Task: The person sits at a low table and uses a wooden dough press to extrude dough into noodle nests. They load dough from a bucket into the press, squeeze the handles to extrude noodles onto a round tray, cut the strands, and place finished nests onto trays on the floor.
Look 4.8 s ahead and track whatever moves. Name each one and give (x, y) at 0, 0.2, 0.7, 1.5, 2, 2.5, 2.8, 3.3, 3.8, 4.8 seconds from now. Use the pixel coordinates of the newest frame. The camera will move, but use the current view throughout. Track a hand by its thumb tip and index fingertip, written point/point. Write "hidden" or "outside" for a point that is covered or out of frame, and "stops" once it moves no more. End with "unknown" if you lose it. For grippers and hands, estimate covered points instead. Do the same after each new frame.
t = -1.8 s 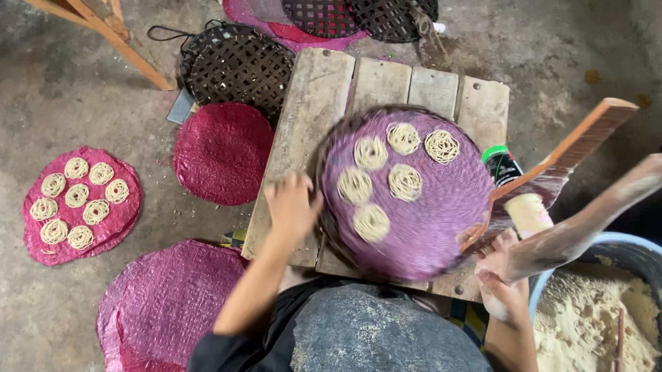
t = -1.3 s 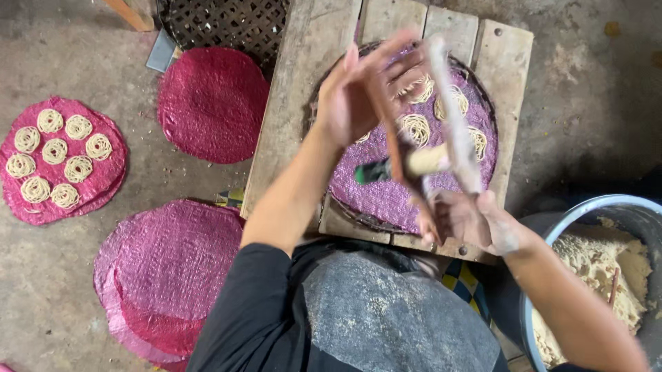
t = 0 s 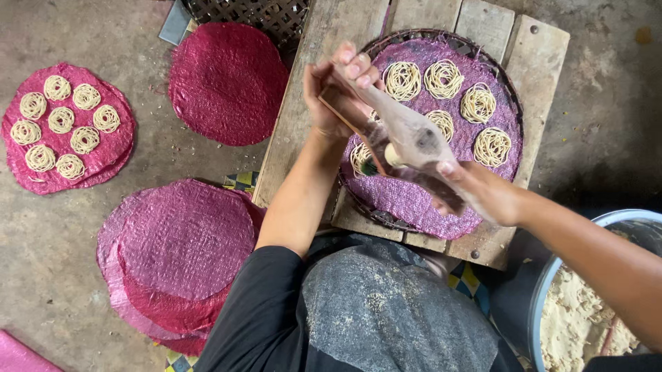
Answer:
wooden dough press: (405, 143) (417, 130) (413, 142) (445, 177) (446, 161) (453, 160) (465, 143) (474, 135) (505, 174) (513, 156)
left hand: (319, 55)/(341, 61) (339, 48)/(357, 52) (350, 99)/(379, 142) (360, 78)/(416, 71) (361, 66)/(389, 90) (362, 65)/(394, 89) (377, 44)/(422, 63) (414, 134)/(410, 105) (452, 65)/(474, 93) (453, 60)/(474, 86)
right hand: (449, 162)/(441, 201) (459, 153)/(462, 186) (450, 167)/(437, 174) (490, 196)/(449, 208) (477, 184)/(467, 219) (488, 178)/(481, 219) (494, 166)/(487, 185) (503, 166)/(486, 165) (533, 192)/(506, 218) (542, 182)/(530, 187)

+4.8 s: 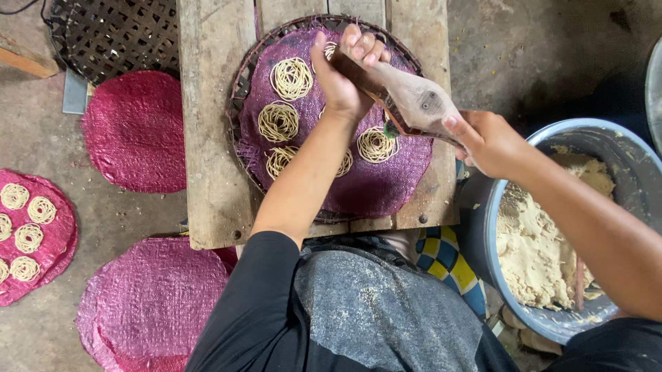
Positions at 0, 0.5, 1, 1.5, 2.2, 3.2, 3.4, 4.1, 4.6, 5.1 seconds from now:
wooden dough press: (416, 103) (417, 94) (428, 165) (421, 167) (433, 147) (423, 195) (449, 286) (565, 267) (543, 225) (541, 223)
thin wooden dough spatula: (579, 281) (579, 281) (579, 281) (579, 281) (579, 281) (579, 281) (579, 281) (579, 281) (596, 296) (611, 308)
left hand: (320, 31)/(350, 49) (371, 85)/(380, 77) (339, 88)/(376, 88) (330, 96)/(354, 123) (354, 82)/(379, 97) (470, 237)/(457, 230) (429, 295)/(445, 273) (508, 259)/(510, 267) (551, 242)/(570, 210) (552, 240)/(572, 200)
right hand: (450, 119)/(450, 126) (445, 115)/(441, 107) (466, 168)/(447, 201) (452, 183)/(455, 202) (462, 164)/(472, 183) (462, 257)/(491, 193) (488, 324)/(509, 246) outside (569, 273)/(579, 260) (520, 238)/(520, 226)

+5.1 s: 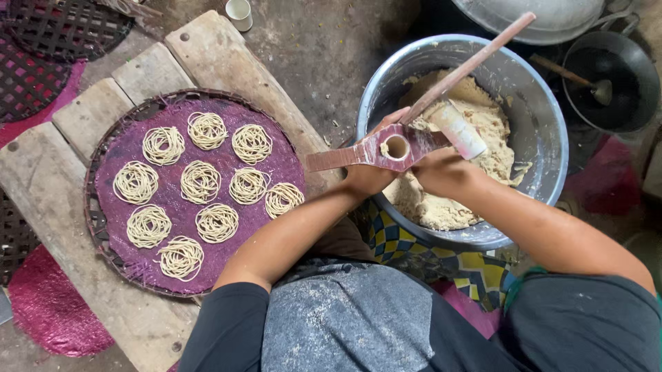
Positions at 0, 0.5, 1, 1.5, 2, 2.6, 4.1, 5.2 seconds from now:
wooden dough press: (401, 143) (388, 99) (403, 122) (402, 80) (393, 75) (366, 109) (323, 160) (252, 187)
thin wooden dough spatula: (472, 164) (496, 178) (490, 149) (437, 155) (450, 148) (518, 144) hidden (388, 170)
left hand: (418, 150)/(408, 109) (397, 117)/(395, 93) (422, 152)/(423, 109) (409, 103)/(404, 48) (394, 94)/(379, 33) (385, 141)/(376, 83) (315, 201)/(316, 164) (115, 194)/(133, 159)
right hand: (429, 155)/(425, 145) (491, 187)/(475, 174) (445, 147)/(441, 137) (436, 169)/(438, 147) (454, 155)/(442, 146) (476, 144)/(474, 133) (383, 96)/outside (299, 166)/(309, 190)

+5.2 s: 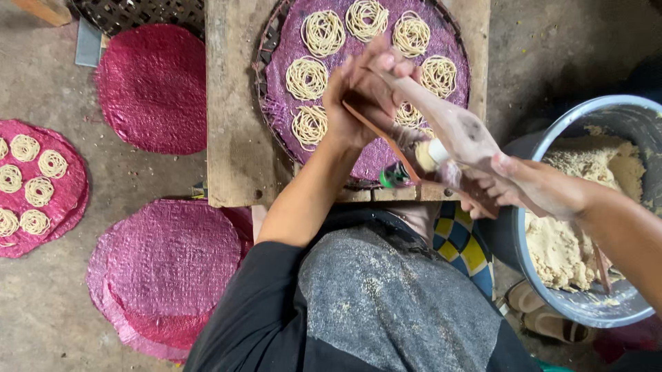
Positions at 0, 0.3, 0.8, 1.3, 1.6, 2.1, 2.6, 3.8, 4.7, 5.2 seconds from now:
wooden dough press: (443, 143) (413, 133) (417, 136) (441, 128) (485, 119) (527, 151) (652, 221) (408, 127) (457, 112) (544, 126)
left hand: (345, 58)/(387, 40) (315, 54)/(336, 67) (319, 53)/(340, 70) (371, 91)/(387, 88) (368, 167)/(401, 134) (371, 174)/(382, 168) (558, 154)/(612, 126) (307, 52)/(338, 71) (387, 137)/(381, 100) (136, 129)/(126, 115)
right hand: (495, 156)/(455, 178) (452, 160)/(444, 191) (448, 158)/(451, 191) (480, 159)/(459, 159) (515, 165)/(479, 168) (555, 206)/(492, 164) outside/(610, 219) (446, 144)/(445, 177) (486, 148)/(462, 144) (536, 171)/(504, 144)

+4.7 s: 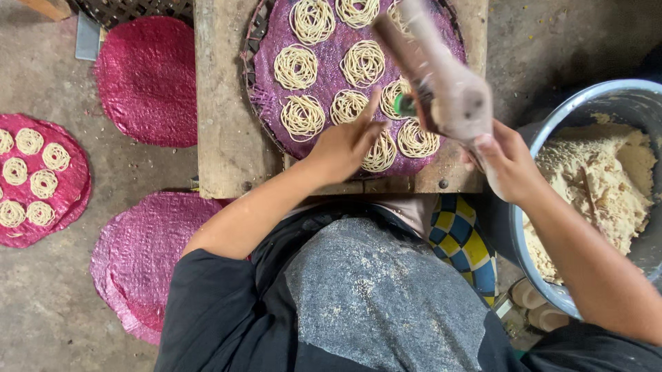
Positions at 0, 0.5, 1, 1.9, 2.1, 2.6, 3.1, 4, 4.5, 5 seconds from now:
wooden dough press: (453, 99) (546, 113) (573, 109) (636, 99) (655, 135) (460, 73) (304, 55) (313, 33) (335, 14) (428, 201)
round crimson mesh liner: (151, 82) (151, 82) (134, 64) outside (362, 22) (355, 78) stops
left hand: (380, 126)/(375, 87) (129, 120)/(120, 106) (181, 112)/(168, 87) (341, 15)/outside (393, 102)/(410, 82) (332, 19)/outside (159, 6)/(205, 21) (193, 3)/(227, 0) (285, 83)/(265, 40) (405, 199)/(425, 187)
right hand: (482, 137)/(460, 134) (536, 161)/(504, 133) (554, 82)/(516, 53) (596, 165)/(558, 118) (610, 191)/(585, 138) (498, 113)/(462, 128) (348, 73)/(380, 100) (349, 46)/(378, 62) (364, 38)/(376, 38) (488, 218)/(500, 137)

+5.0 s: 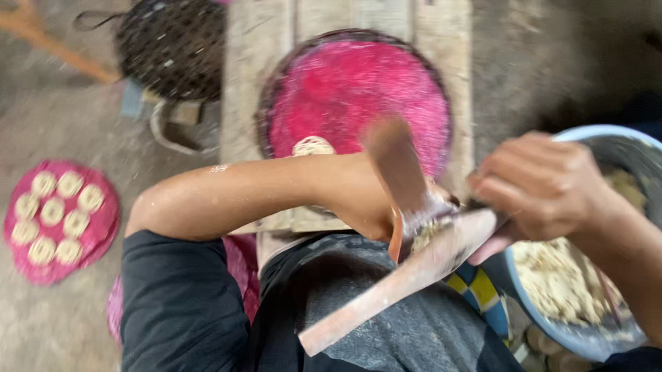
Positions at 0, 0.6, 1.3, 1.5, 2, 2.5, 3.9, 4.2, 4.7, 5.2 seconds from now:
wooden dough press: (424, 240) (563, 249) (579, 206) (588, 206) (587, 198) (604, 216) (595, 200) (595, 213) (636, 171) (615, 112)
thin wooden dough spatula: (608, 295) (646, 304) outside (614, 297) (608, 350) outside outside outside (656, 284) outside
left hand: (403, 238)/(421, 226) (516, 211)/(523, 221) (584, 223)/(597, 206) (597, 222)/(616, 198) (589, 213)/(599, 197) (590, 253)/(622, 216) (583, 229)/(626, 208) (586, 235)/(638, 219) (620, 188)/(660, 136) (609, 143)/(613, 103)
right hand: (477, 254)/(483, 183) outside (591, 286)/(600, 277) (562, 282)/(561, 279) (558, 341)/(553, 321) (645, 276)/(650, 281) outside (628, 275)/(631, 256) (583, 270)/(597, 248) (623, 275)/(640, 251)

